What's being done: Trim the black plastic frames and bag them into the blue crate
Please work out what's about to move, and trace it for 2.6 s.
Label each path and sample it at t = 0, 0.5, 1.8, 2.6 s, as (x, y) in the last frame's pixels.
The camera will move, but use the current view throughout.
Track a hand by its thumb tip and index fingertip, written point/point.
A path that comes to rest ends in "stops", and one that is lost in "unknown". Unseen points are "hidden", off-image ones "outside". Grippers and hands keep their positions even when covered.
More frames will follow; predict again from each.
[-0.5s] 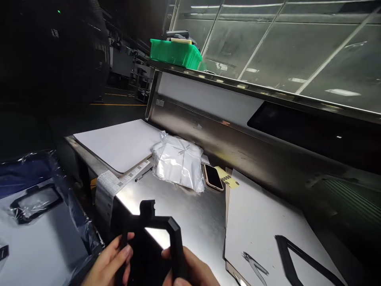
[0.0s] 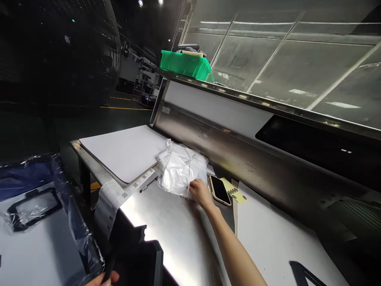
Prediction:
clear plastic bag: (183, 171) (196, 241) outside outside
right hand: (189, 180)/(189, 177) (198, 252)/(200, 267) outside outside

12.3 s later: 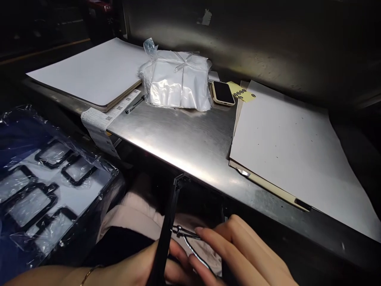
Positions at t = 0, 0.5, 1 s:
left hand: outside/(205, 280) outside/(200, 268) (173, 279)/(182, 270)

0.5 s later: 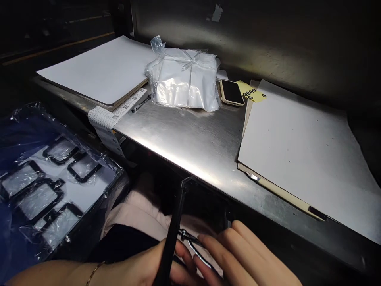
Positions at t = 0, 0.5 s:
left hand: outside/(209, 276) (179, 284)/(189, 275)

